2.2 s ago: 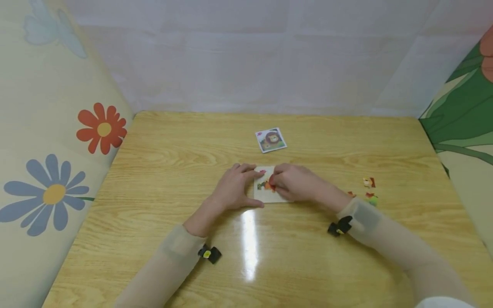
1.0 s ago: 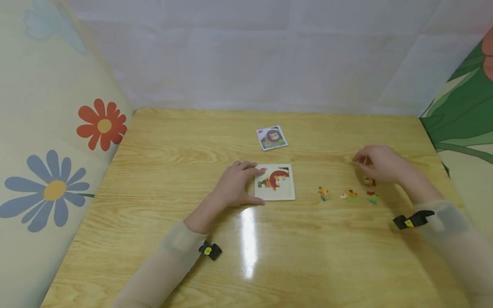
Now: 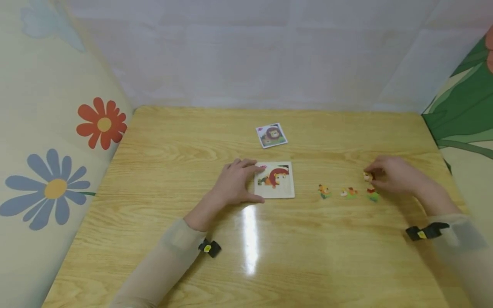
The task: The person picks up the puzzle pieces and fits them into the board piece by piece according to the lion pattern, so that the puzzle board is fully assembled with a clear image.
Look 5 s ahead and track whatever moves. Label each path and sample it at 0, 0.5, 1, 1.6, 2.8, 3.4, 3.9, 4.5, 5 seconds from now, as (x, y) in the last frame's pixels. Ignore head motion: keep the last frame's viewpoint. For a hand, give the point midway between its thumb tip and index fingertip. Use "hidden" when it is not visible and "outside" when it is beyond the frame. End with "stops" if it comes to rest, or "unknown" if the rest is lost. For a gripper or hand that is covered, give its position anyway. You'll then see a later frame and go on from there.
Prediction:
lion face puzzle piece: (369, 177) (367, 173) (342, 158) (296, 164) (282, 177) stops
right hand: (349, 177) (348, 174) (325, 158) (279, 167) (267, 182) (279, 174) (299, 173) (303, 191) (306, 195)

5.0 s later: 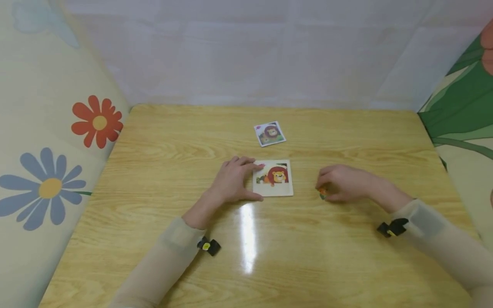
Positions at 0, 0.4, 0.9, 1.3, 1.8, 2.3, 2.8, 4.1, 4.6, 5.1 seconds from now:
orange and dark green puzzle piece: (323, 192) (324, 193) (316, 185) (289, 179) (266, 187) stops
right hand: (304, 193) (305, 193) (299, 187) (273, 182) (251, 188) (246, 188) (246, 186) (249, 183) (268, 171) (309, 165)

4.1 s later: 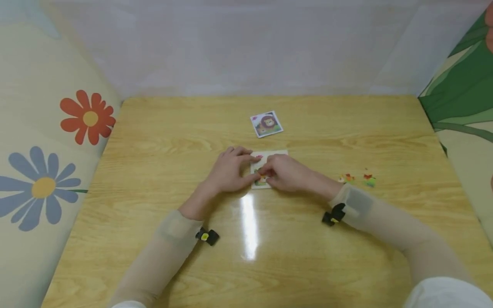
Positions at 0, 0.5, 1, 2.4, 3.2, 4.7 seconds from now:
orange, white and light green puzzle piece: (347, 178) (347, 178) (347, 178) (340, 178) (285, 175) (271, 178)
right hand: (247, 176) (265, 163) (308, 157) (323, 178) (268, 176) (255, 182)

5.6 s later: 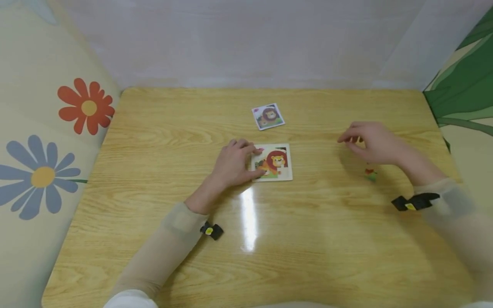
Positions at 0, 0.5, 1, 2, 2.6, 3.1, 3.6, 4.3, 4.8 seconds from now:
red and green puzzle piece: (371, 175) (371, 175) (371, 173) (366, 173) (332, 159) (291, 169) (283, 171) stops
right hand: (324, 145) (347, 156) (350, 174) (344, 174) (311, 162) (272, 172) (265, 175) stops

